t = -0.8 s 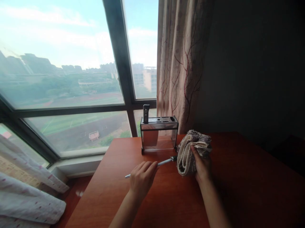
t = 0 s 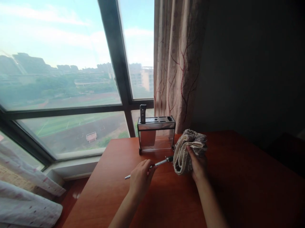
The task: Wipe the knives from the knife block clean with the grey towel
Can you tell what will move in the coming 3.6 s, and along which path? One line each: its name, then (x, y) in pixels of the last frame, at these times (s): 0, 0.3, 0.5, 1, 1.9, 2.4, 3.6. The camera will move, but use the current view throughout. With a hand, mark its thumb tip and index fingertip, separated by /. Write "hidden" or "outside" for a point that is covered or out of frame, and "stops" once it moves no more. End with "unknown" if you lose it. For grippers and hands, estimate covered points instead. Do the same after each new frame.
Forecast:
honing steel with black handle: (159, 163) (160, 166) (160, 167) (164, 170) (160, 164) (157, 166) (166, 154)
grey towel: (189, 150) (190, 151) (189, 151) (190, 151) (178, 153) (168, 159) (163, 164)
left hand: (156, 167)/(154, 170) (155, 167)/(154, 174) (158, 170)/(155, 173) (161, 170)/(160, 180) (158, 169)/(159, 168) (158, 163)/(158, 175) (161, 173)/(165, 159)
right hand: (188, 147)/(190, 145) (188, 147)/(190, 145) (187, 147)/(189, 145) (192, 148)/(191, 144) (176, 151)/(178, 148) (170, 160)/(166, 158) (163, 163)/(161, 156)

